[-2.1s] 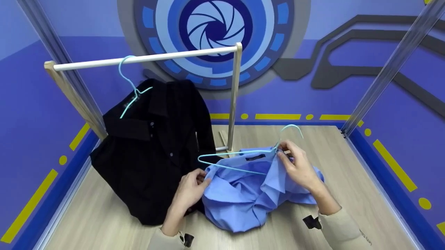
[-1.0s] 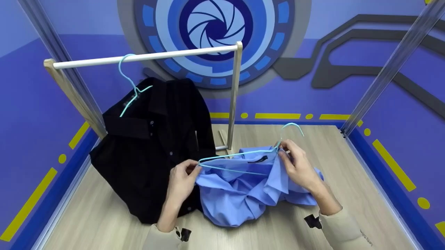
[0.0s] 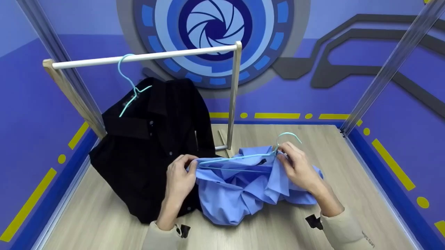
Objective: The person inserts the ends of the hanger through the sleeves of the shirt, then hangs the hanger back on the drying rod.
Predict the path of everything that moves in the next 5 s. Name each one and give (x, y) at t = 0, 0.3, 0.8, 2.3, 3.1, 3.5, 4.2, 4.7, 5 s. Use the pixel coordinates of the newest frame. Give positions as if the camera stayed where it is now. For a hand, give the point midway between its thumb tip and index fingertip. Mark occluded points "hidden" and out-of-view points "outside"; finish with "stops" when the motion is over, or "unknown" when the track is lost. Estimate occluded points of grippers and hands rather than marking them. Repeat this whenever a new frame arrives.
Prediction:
turquoise wire hanger: (274, 154) (274, 156) (272, 158) (265, 161) (265, 158) (266, 158) (267, 159) (266, 156) (264, 153)
left hand: (200, 162) (199, 161) (198, 161) (198, 159) (222, 179) (218, 170) (225, 174) (224, 173) (221, 172)
right hand: (278, 155) (277, 157) (276, 160) (273, 163) (273, 159) (275, 159) (272, 159) (275, 155) (277, 154)

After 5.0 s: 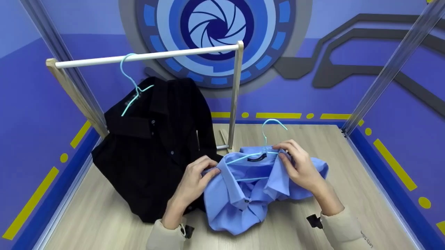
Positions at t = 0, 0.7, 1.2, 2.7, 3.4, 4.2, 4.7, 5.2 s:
light blue collared shirt: (256, 189) (254, 189) (254, 189) (249, 181) (243, 177) (238, 172) (234, 171) (229, 168)
turquoise wire hanger: (266, 153) (260, 151) (263, 154) (246, 141) (235, 134) (221, 130) (214, 128) (206, 125)
left hand: (222, 171) (218, 170) (220, 177) (206, 172) (199, 170) (188, 171) (183, 171) (176, 170)
right hand: (279, 153) (280, 154) (283, 158) (298, 149) (295, 157) (294, 162) (289, 163) (279, 164)

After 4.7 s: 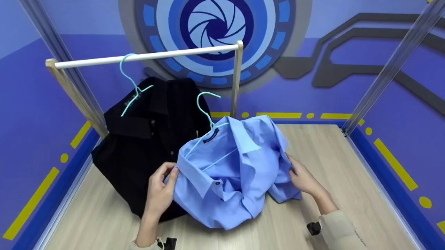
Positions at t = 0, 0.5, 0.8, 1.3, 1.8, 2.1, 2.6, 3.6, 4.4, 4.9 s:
light blue collared shirt: (234, 171) (229, 168) (226, 168) (221, 166) (217, 167) (212, 168) (206, 168) (200, 159) (199, 152) (199, 147)
turquoise wire hanger: (213, 128) (206, 125) (202, 125) (194, 124) (186, 125) (180, 127) (171, 127) (158, 116) (162, 108) (163, 101)
left hand: (183, 171) (176, 171) (173, 171) (167, 172) (161, 174) (157, 176) (149, 177) (143, 171) (146, 166) (147, 159)
right hand: (290, 163) (279, 164) (271, 165) (274, 161) (269, 176) (266, 178) (263, 179) (270, 175) (261, 181) (258, 181)

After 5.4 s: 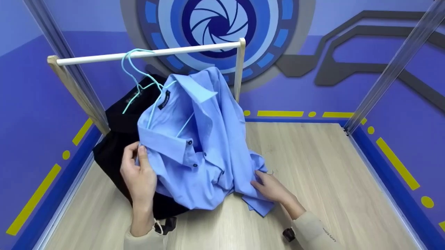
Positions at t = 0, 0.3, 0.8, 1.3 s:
turquoise wire hanger: (163, 90) (167, 87) (171, 86) (174, 88)
left hand: (148, 147) (150, 142) (153, 138) (155, 137)

